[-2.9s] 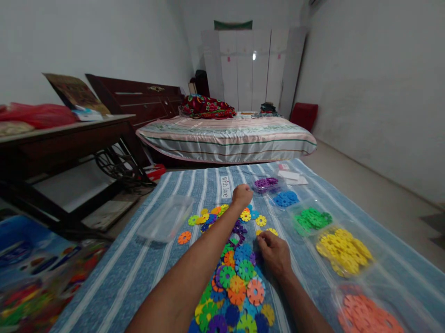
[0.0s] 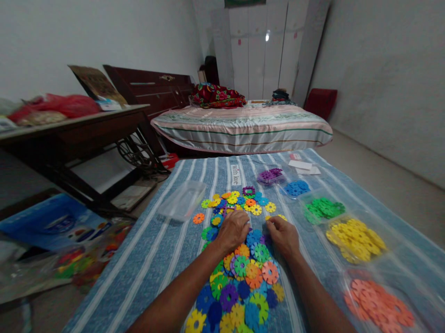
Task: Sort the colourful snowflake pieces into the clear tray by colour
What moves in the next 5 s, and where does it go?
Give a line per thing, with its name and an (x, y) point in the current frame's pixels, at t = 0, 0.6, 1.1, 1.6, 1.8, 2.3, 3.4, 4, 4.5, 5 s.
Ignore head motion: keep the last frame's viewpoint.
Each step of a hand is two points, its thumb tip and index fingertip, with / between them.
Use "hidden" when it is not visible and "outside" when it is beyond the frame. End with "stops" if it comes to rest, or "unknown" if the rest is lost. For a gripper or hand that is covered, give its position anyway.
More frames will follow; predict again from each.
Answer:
orange snowflake piece: (250, 203) (250, 203) (264, 197) hidden hidden hidden hidden hidden hidden hidden
orange snowflake piece: (242, 252) (242, 252) (242, 252) (242, 252) (242, 252) (242, 252) (242, 254) (247, 254) (304, 265) hidden
left hand: (248, 224)/(250, 225) (248, 203)/(252, 205) (255, 195)/(259, 197) (292, 233)/(297, 237) (248, 234)/(249, 239) (240, 255)/(241, 253) (246, 254)/(233, 256) (250, 243)/(244, 250) (302, 255)/(304, 256) (299, 275)/(302, 278)

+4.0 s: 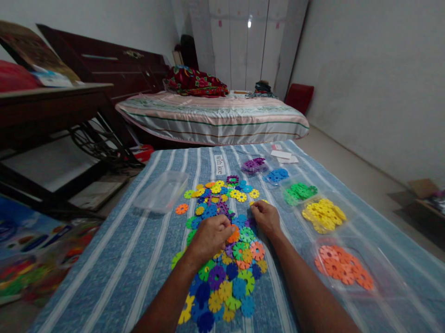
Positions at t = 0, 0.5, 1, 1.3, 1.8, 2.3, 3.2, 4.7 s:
orange snowflake piece: (233, 234) (281, 236) hidden hidden hidden hidden hidden hidden
left hand: (235, 228)/(229, 235) (282, 231)/(283, 233) (280, 249)/(282, 251) (242, 241)/(245, 253) (241, 246)/(241, 260) (241, 243)/(246, 252) (241, 241)/(246, 243) (260, 275)/(266, 284)
right hand: (253, 206)/(250, 210) (253, 206)/(250, 209) (252, 209)/(250, 212) (252, 209)/(250, 213) (253, 211)/(251, 214) (252, 209)/(251, 213) (252, 207)/(251, 211) (270, 229)/(267, 230)

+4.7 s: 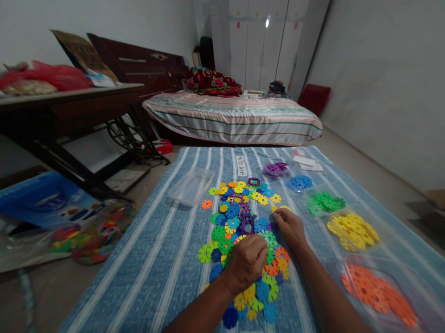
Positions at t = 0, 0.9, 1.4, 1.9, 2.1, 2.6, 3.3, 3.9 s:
left hand: (264, 247)/(269, 254) (265, 252)/(267, 261) (264, 249)/(268, 256) (264, 249)/(269, 254) (264, 249)/(268, 254) (264, 249)/(269, 254) (264, 249)/(268, 255) (277, 276)/(278, 269)

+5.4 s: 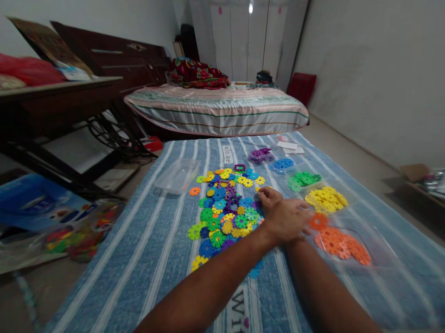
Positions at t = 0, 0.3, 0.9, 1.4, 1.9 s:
left hand: (307, 212)/(304, 215) (272, 214)/(274, 219) (269, 229)/(269, 228) (267, 229)/(267, 224) (261, 223)/(262, 226)

